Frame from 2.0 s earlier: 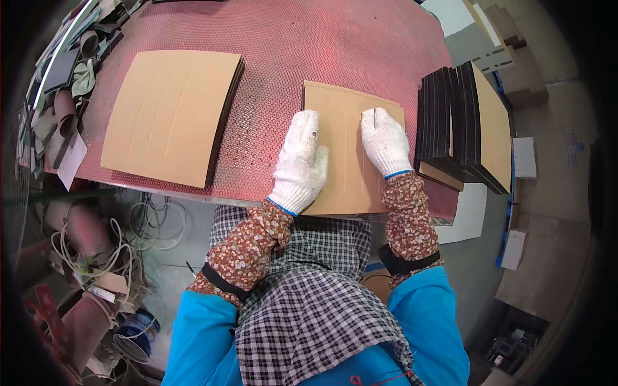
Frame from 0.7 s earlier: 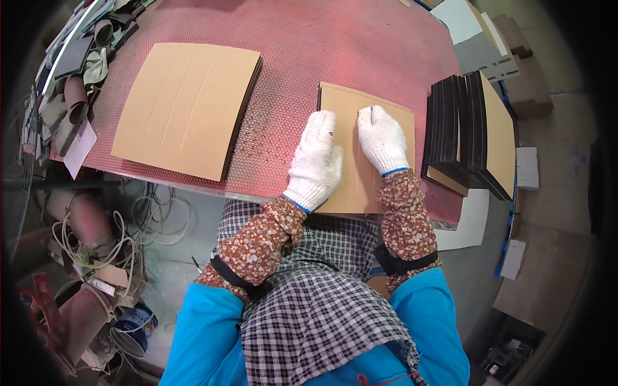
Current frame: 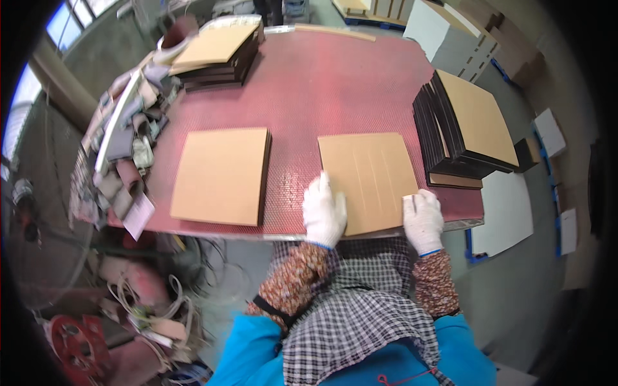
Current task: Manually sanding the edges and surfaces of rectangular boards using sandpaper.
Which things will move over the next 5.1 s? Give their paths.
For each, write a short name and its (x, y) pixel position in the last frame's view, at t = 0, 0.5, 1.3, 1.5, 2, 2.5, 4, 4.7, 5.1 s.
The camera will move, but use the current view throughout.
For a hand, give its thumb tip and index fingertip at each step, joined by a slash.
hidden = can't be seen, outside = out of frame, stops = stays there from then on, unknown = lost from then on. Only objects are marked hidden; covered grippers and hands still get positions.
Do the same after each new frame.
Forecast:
small sandpaper block: (408, 199) (383, 207) (257, 215) (292, 208) (403, 206) (397, 189) (382, 181) (387, 203) (374, 208)
tan grooved board: (370, 181) (338, 180) (230, 173) stops
left hand: (337, 194)/(324, 173) (300, 187)/(277, 165) (192, 188)/(185, 179) (195, 190)/(182, 177) (343, 186)/(324, 163) unknown
right hand: (409, 197)/(415, 199) (387, 197)/(387, 206) (258, 219)/(253, 207) (291, 211)/(293, 212) (400, 209)/(406, 212) (392, 194)/(399, 196) (382, 186)/(385, 187) (386, 204)/(390, 208) (371, 211)/(378, 213)

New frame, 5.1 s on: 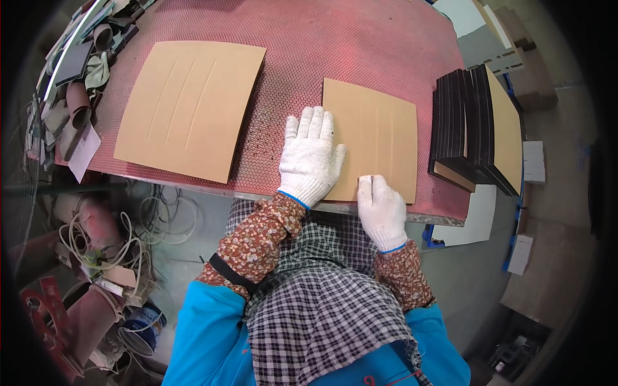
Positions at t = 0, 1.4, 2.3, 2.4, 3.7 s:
small sandpaper block: (366, 179) (400, 172) (225, 163) (222, 161) (290, 147)
tan grooved board: hidden (369, 144) (193, 101) (193, 100) (176, 92)
right hand: (362, 182)/(367, 185) (402, 170)/(405, 170) (225, 159)/(223, 149) (220, 160)/(217, 148) (293, 141)/(284, 130)

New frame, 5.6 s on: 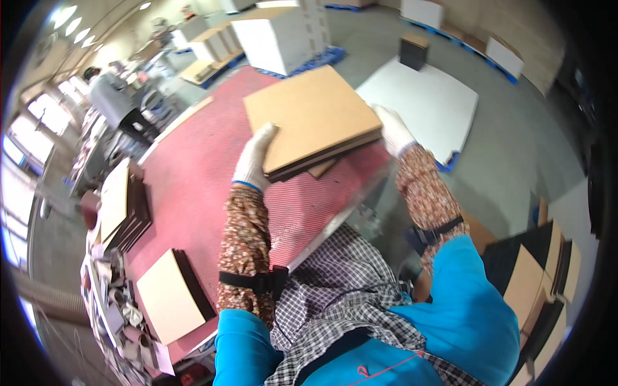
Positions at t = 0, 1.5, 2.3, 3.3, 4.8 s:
small sandpaper block: hidden (311, 199) (290, 214) (251, 173) (239, 185)
stack of tan boards: (314, 124) (239, 239) (241, 226) (216, 246) (198, 258)
tan grooved board: (312, 116) (249, 229) (255, 220) (250, 224) (247, 225)
left hand: (268, 126)/(275, 127) (236, 251)/(219, 247) (238, 254)/(217, 245) (244, 248)/(223, 240) (249, 245)/(222, 241)
right hand: (371, 106)/(360, 111) (307, 203)/(318, 203) (292, 219)/(299, 213) (250, 177)/(262, 172) (240, 191)/(249, 184)

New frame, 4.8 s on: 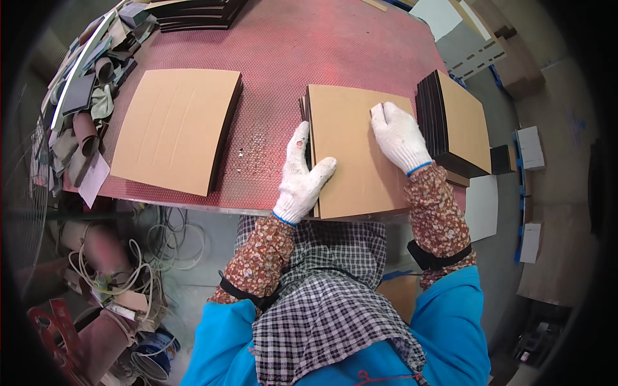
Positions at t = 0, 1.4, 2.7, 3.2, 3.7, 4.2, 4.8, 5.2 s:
small sandpaper block: (376, 109) (361, 102) (362, 181) (205, 195) (200, 178) (281, 186) (310, 202) (331, 195)
tan grooved board: (361, 151) (365, 148) (290, 140) (175, 138) (174, 126) stops
left hand: (331, 163)/(300, 126) (335, 161)/(305, 125) (227, 148)/(210, 134) (125, 149)/(119, 146) (122, 139)/(120, 137) (262, 208)/(259, 178) (297, 214)/(295, 197) (324, 207)/(320, 175)
right hand: (374, 115)/(380, 117) (360, 104)/(368, 109) (369, 177)/(359, 174) (206, 195)/(201, 179) (206, 185)/(200, 161) (290, 186)/(271, 185) (322, 221)/(324, 190) (331, 217)/(332, 201)

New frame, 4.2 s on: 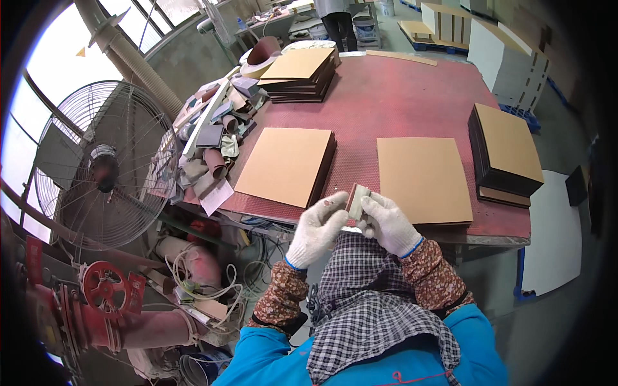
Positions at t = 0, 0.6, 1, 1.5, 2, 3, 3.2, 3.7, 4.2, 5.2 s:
small sandpaper block: (358, 202) (377, 211) (396, 212) (411, 219) (462, 219) (448, 167) (443, 152) (455, 218) (442, 215) (440, 223)
tan grooved board: (424, 179) (424, 179) (424, 179) (424, 179) (422, 188) (425, 193) (424, 192) (428, 190) (429, 189) hidden
left hand: (344, 214)/(344, 197) (368, 220)/(367, 208) (390, 219)/(387, 198) (390, 205)/(391, 195) (381, 174)/(365, 161) (392, 184)/(379, 163) stops
right hand: (364, 200)/(352, 202) (385, 224)/(387, 203) (395, 227)/(398, 218) (413, 203)/(401, 212) (462, 214)/(462, 220) (446, 171)/(452, 174) (440, 154)/(448, 157) (454, 217)/(459, 219) (439, 216)/(445, 219) (438, 220)/(445, 227)

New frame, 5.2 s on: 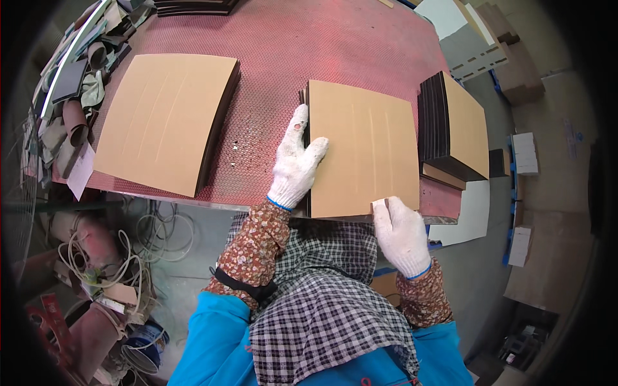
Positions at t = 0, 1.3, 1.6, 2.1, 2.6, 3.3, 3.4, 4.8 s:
small sandpaper block: (380, 206) (369, 171) (371, 197) (401, 184) (298, 188) (194, 169) (193, 168) (420, 343)
tan grooved board: hidden (363, 146) (365, 148) (364, 156) (227, 136) (160, 113) (160, 112) (321, 154)
right hand: (379, 203)/(383, 209) (364, 172)/(373, 178) (370, 200)/(377, 204) (404, 182)/(404, 189) (308, 175)/(304, 171) (195, 172)/(192, 154) (194, 172)/(192, 155) (396, 334)/(404, 323)

